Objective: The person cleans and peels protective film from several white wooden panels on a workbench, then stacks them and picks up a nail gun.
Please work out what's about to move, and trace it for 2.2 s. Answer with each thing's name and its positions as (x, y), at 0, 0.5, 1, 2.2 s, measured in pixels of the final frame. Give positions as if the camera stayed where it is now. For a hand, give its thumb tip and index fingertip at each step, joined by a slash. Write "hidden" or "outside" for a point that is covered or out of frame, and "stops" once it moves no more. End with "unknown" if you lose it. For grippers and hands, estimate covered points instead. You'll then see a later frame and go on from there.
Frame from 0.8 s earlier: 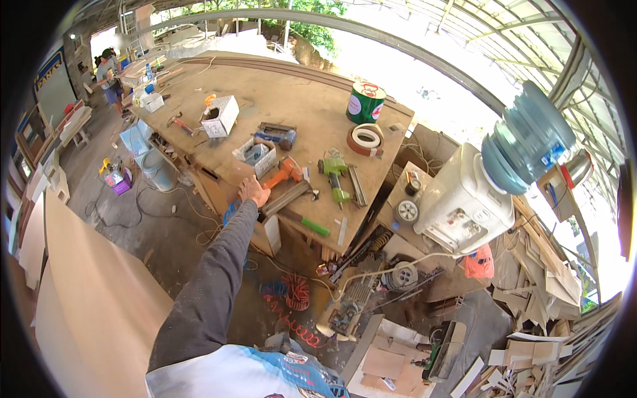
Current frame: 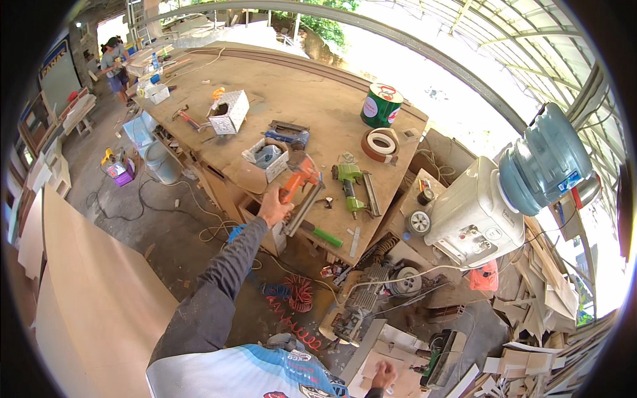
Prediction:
orange pneumatic nail gun: (298, 187) (389, 330) outside outside
left hand: (292, 205)/(283, 197) (365, 347)/(366, 335) outside (427, 385)/(424, 389)
right hand: (381, 364)/(379, 363) (368, 333)/(371, 325) outside outside

